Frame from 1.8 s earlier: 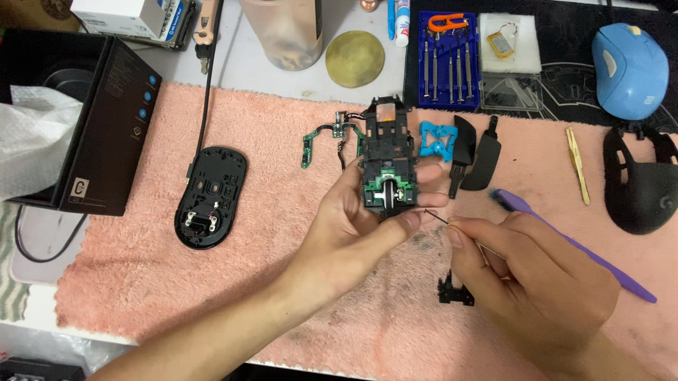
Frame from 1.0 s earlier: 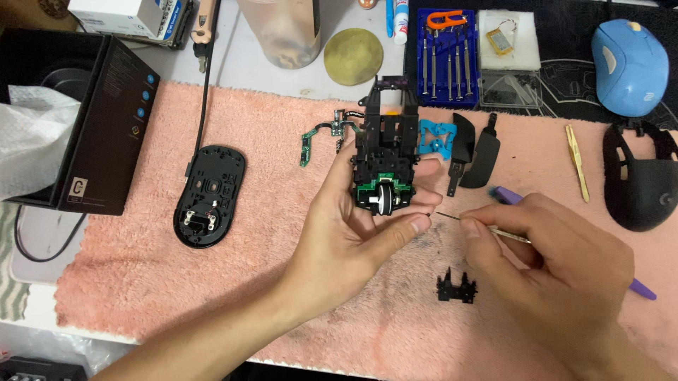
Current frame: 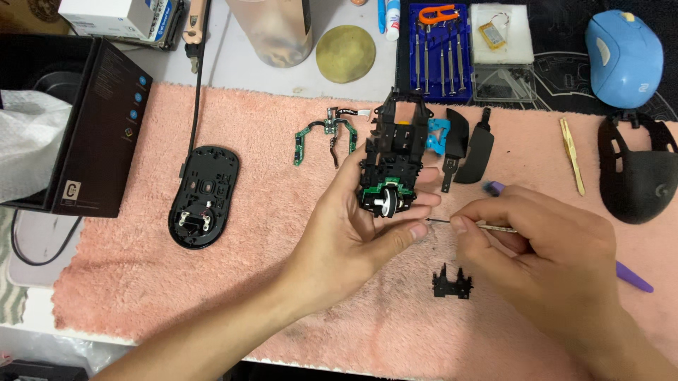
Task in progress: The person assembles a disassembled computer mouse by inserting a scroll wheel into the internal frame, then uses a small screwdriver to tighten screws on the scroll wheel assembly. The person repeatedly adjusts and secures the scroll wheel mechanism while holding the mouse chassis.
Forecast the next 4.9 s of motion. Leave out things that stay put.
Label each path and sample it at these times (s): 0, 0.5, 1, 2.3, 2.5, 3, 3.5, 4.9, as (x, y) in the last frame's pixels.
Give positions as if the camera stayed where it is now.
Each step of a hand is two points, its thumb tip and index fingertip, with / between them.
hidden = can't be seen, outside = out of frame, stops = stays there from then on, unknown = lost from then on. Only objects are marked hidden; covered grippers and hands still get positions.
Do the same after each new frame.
black mouse inner frame with scroll wheel: (394, 155) (397, 156) (398, 155) (400, 154) (400, 154) (404, 158) (407, 160) (405, 164)
small metal screwdriver: (479, 225) (476, 227) (471, 234) (445, 213) (444, 212) (442, 212) hidden (435, 216)
left hand: (426, 230)/(410, 161) (384, 186)/(418, 152) (391, 186)/(417, 155) (401, 195)/(420, 155) (403, 195)/(423, 157) (405, 196)/(426, 162) (401, 190)/(424, 161) (398, 191)/(422, 164)
right hand: (461, 222)/(462, 227) (462, 216)/(463, 216) (455, 220)/(453, 215) (452, 215)/(452, 211) (449, 217)/(450, 210) (442, 219)/(446, 213) (438, 223)/(448, 219) (446, 218)/(461, 241)

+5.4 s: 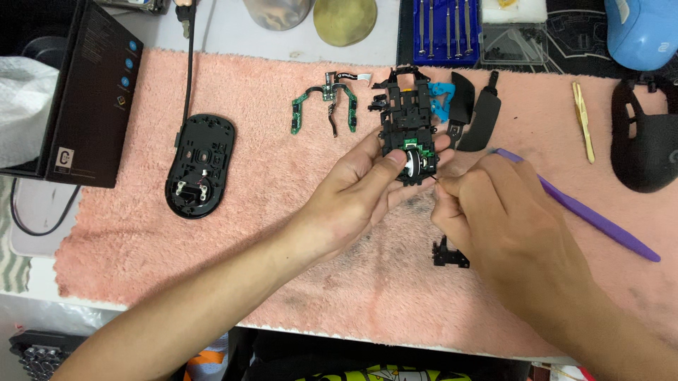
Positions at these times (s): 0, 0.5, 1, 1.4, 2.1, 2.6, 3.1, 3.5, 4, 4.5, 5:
right hand: (447, 182)/(460, 201) (448, 183)/(461, 205) (450, 184)/(461, 198) (450, 183)/(464, 199) (451, 184)/(464, 200) (450, 185)/(471, 204) (450, 183)/(473, 203) (450, 187)/(471, 203) (448, 185)/(466, 200) (448, 183)/(473, 206) (448, 184)/(463, 197)

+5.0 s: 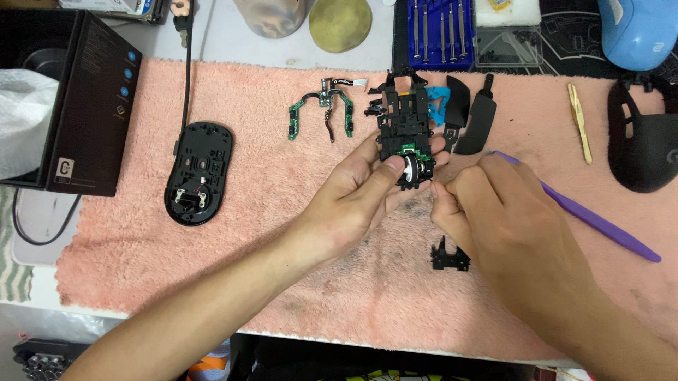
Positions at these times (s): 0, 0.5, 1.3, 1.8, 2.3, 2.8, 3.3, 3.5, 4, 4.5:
small metal screwdriver: hidden hidden hidden hidden hidden hidden hidden hidden (490, 177) (507, 169)
right hand: (443, 188)/(458, 201) (444, 186)/(469, 208) (441, 190)/(457, 200) (440, 187)/(457, 199) (443, 184)/(458, 197) (440, 183)/(458, 200) (440, 184)/(456, 201) (437, 181)/(468, 214) (469, 172)/(469, 176) (480, 170)/(508, 165)

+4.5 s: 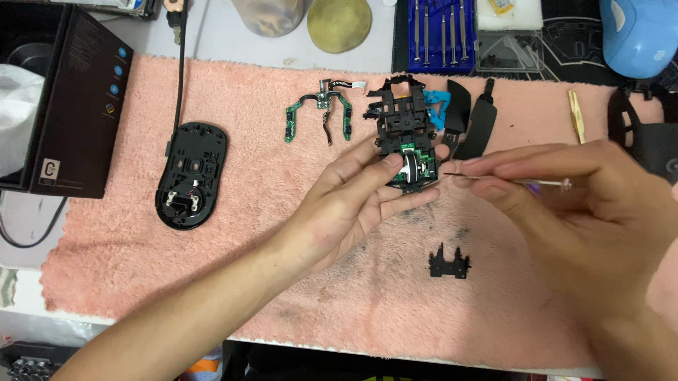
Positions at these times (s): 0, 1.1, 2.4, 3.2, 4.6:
black mouse inner frame with scroll wheel: (406, 134) (411, 136) (414, 138) (415, 135) (434, 151)
small metal screwdriver: (507, 179) (480, 178) (537, 169) (599, 101) (637, 94)
left hand: (396, 160)/(422, 132) (403, 167)/(424, 141) (397, 166)/(426, 139) (400, 173)/(432, 131) (426, 203)/(453, 154)
right hand: (480, 179)/(509, 175) (457, 173)/(458, 170) (513, 148)/(530, 161) (613, 79)/(601, 71) (662, 73)/(645, 52)

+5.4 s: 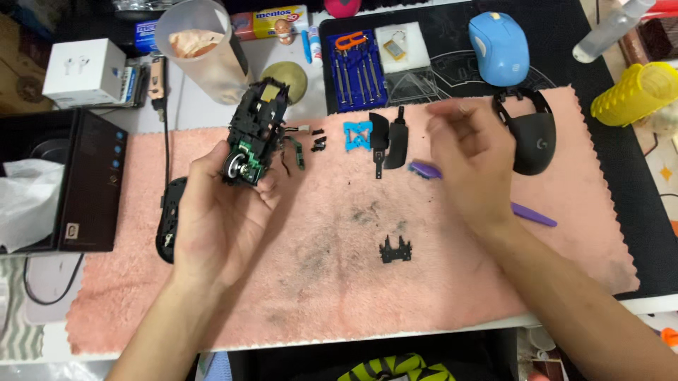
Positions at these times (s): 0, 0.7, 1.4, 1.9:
black mouse inner frame with scroll wheel: (255, 131) (233, 223) (288, 231) (279, 237)
small metal screwdriver: hidden hidden (352, 199) (361, 216)
left hand: (226, 146)/(253, 133) (245, 240)/(241, 211) (285, 228)/(298, 216) (304, 228)/(300, 211)
right hand: (435, 122)/(430, 113) (347, 187)/(347, 186) (330, 209)/(326, 208) (316, 226)/(313, 204)

